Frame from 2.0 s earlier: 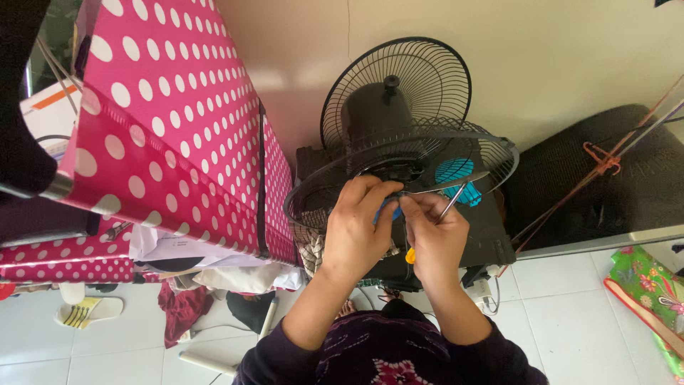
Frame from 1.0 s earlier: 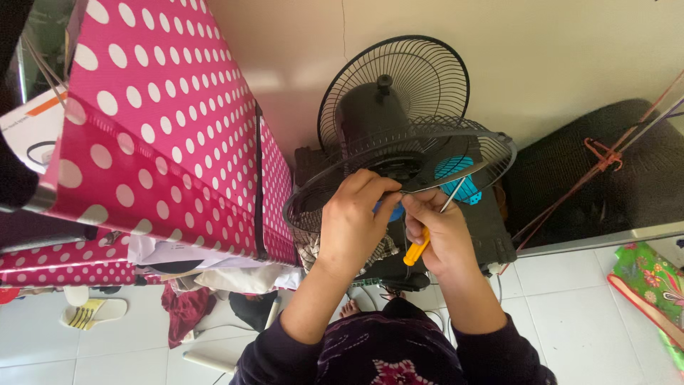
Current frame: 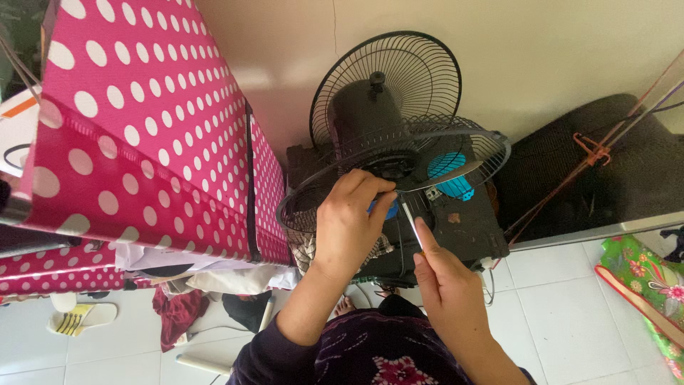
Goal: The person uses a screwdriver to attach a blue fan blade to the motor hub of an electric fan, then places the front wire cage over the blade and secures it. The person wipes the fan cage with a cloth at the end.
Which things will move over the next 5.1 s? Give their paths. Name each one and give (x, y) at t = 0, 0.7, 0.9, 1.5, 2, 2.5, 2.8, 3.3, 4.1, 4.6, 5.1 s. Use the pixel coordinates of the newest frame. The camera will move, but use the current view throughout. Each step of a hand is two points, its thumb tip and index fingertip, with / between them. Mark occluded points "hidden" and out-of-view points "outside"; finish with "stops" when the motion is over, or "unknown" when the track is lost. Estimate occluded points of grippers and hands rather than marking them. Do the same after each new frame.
right hand: (416, 259)/(421, 221) (428, 255)/(411, 232) (435, 262)/(424, 240) (421, 258)/(429, 238) (430, 254)/(415, 238) (432, 247)/(420, 228) (430, 256)/(425, 238) (421, 254)/(413, 231) (426, 264)/(411, 242) (422, 258)/(422, 232) (427, 254)/(427, 227)

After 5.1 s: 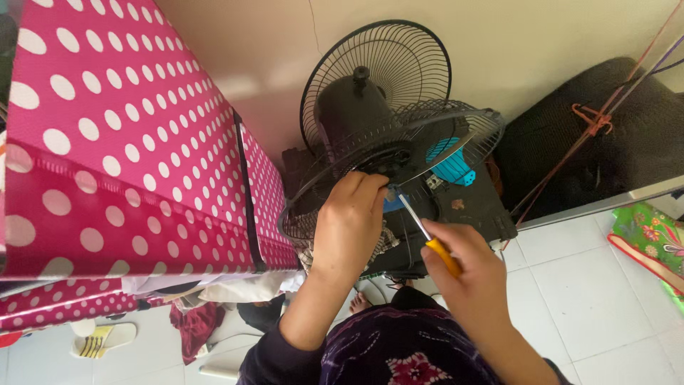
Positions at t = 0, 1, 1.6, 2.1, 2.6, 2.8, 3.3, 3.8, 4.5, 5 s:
yellow-handled screwdriver: (433, 244) (429, 232) (443, 228) (437, 245) (452, 239) (440, 242) (436, 245) (440, 232) (482, 232) (474, 182)
left hand: (382, 191)/(384, 181) (385, 190)/(384, 183) (387, 190)/(386, 181) (386, 194)/(385, 184) (383, 198)/(391, 184) (386, 194)/(386, 183) (381, 201)/(389, 183) (388, 191)/(387, 184) (374, 203)/(365, 190) (363, 218)/(341, 191)
right hand: (433, 244)/(431, 217) (428, 245)/(424, 218) (444, 244)/(446, 214) (435, 254)/(432, 227) (448, 253)/(429, 224) (438, 255)/(432, 223) (440, 246)/(426, 225) (433, 246)/(434, 217) (479, 233)/(472, 230) (459, 176)/(471, 166)

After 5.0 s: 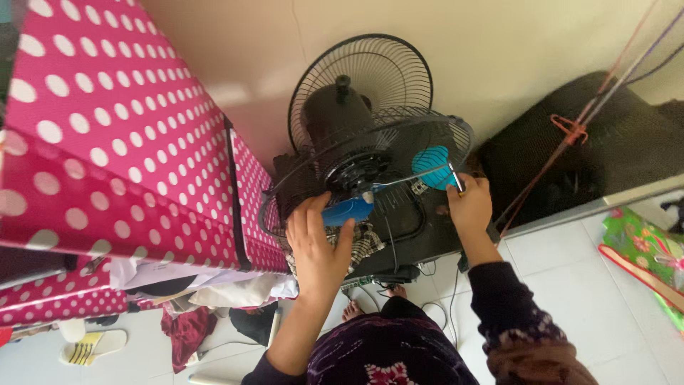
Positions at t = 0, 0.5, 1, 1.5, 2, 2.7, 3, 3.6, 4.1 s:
yellow-handled screwdriver: (461, 189) (511, 213) (427, 199) (406, 193) (394, 196) (397, 191) (393, 189) (405, 192) (406, 187)
single blue fan blade: (433, 168) (491, 176) (373, 194) (368, 170) (370, 165) (380, 162) (372, 160) (392, 165) (383, 160)
fan hub with blue blades: (366, 198) (369, 197) (354, 210) (369, 197) (361, 200) (368, 197) stops
left hand: (349, 221)/(327, 195) (353, 225)/(340, 204) (369, 208)/(360, 199) (360, 194)/(351, 192) (361, 198)/(350, 186) (363, 194)/(354, 186) (363, 196)/(354, 185) (364, 197)/(358, 191) (365, 200)/(359, 188)
right hand: (446, 184)/(458, 174) (484, 197)/(488, 191) (398, 201)/(401, 191) (387, 191)/(389, 176) (383, 188)/(389, 177) stops

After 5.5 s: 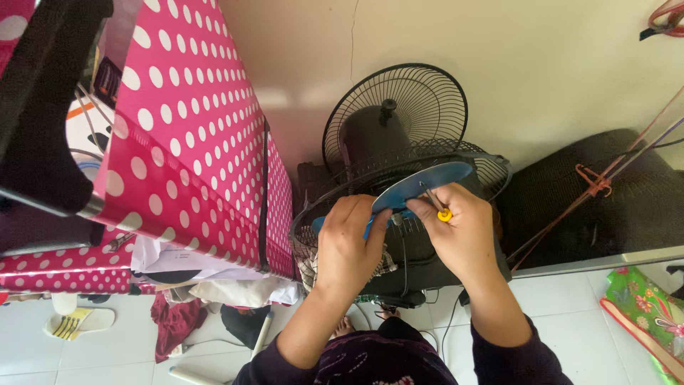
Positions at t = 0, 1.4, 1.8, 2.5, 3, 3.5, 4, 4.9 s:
yellow-handled screwdriver: (440, 209) hidden (434, 242) (463, 274) (435, 233) (441, 223) (445, 208) (445, 205)
single blue fan blade: (419, 186) (411, 187) (404, 188) (415, 185) (417, 184) (424, 183) stops
right hand: (412, 203)/(425, 203) (441, 254)/(432, 245) (414, 238)/(407, 226) (438, 258)/(445, 257) (407, 213)/(415, 207) (407, 213)/(416, 210) (406, 211)/(420, 202) (408, 208)/(427, 198)

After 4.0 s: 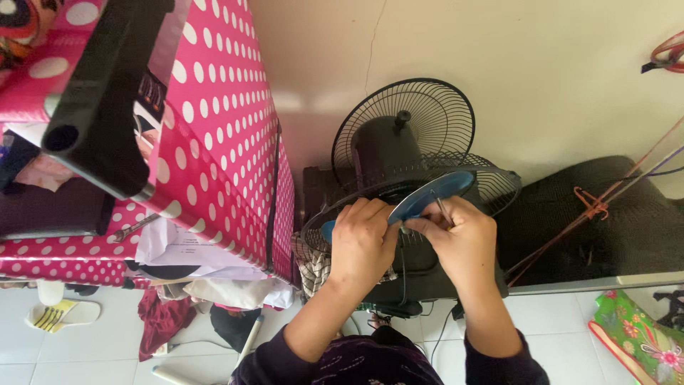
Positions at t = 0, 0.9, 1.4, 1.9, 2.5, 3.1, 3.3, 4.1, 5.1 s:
yellow-handled screwdriver: (449, 220) (449, 218) (431, 243) (437, 237) (431, 238) (451, 227) (448, 229) (432, 272) (435, 282)
right hand: (411, 221)/(425, 213) (412, 218)/(431, 210) (411, 226)/(417, 222) (420, 227)/(424, 218) (415, 229)/(422, 222) (419, 218)/(433, 218) (423, 226)/(439, 217) (426, 285)/(428, 247) (437, 281)/(420, 261)

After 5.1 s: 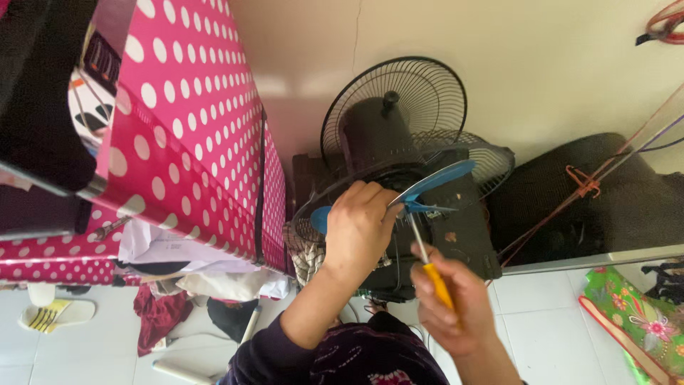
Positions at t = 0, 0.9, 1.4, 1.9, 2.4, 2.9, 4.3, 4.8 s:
yellow-handled screwdriver: (429, 266) (428, 262) (417, 265) (436, 261) (426, 268) (417, 272) (373, 325) (373, 325)
single blue fan blade: (433, 181) (430, 178) (430, 179) (434, 180) (433, 184) (431, 187) (277, 208) hidden
fan hub with blue blades: (403, 214) (400, 212) (400, 211) (402, 213) (398, 215) (397, 218) (282, 180) hidden
left hand: (399, 209)/(394, 203) (397, 208)/(392, 200) (396, 209)/(392, 201) (400, 211)/(395, 205) (397, 212)/(394, 203) (396, 214)/(390, 206) (298, 301)/(270, 288) outside
right hand: (431, 266)/(414, 246) (429, 271)/(435, 249) (422, 266)/(408, 251) (440, 264)/(414, 250) (431, 269)/(433, 247) (428, 269)/(427, 251) outside (385, 365)/(384, 359)

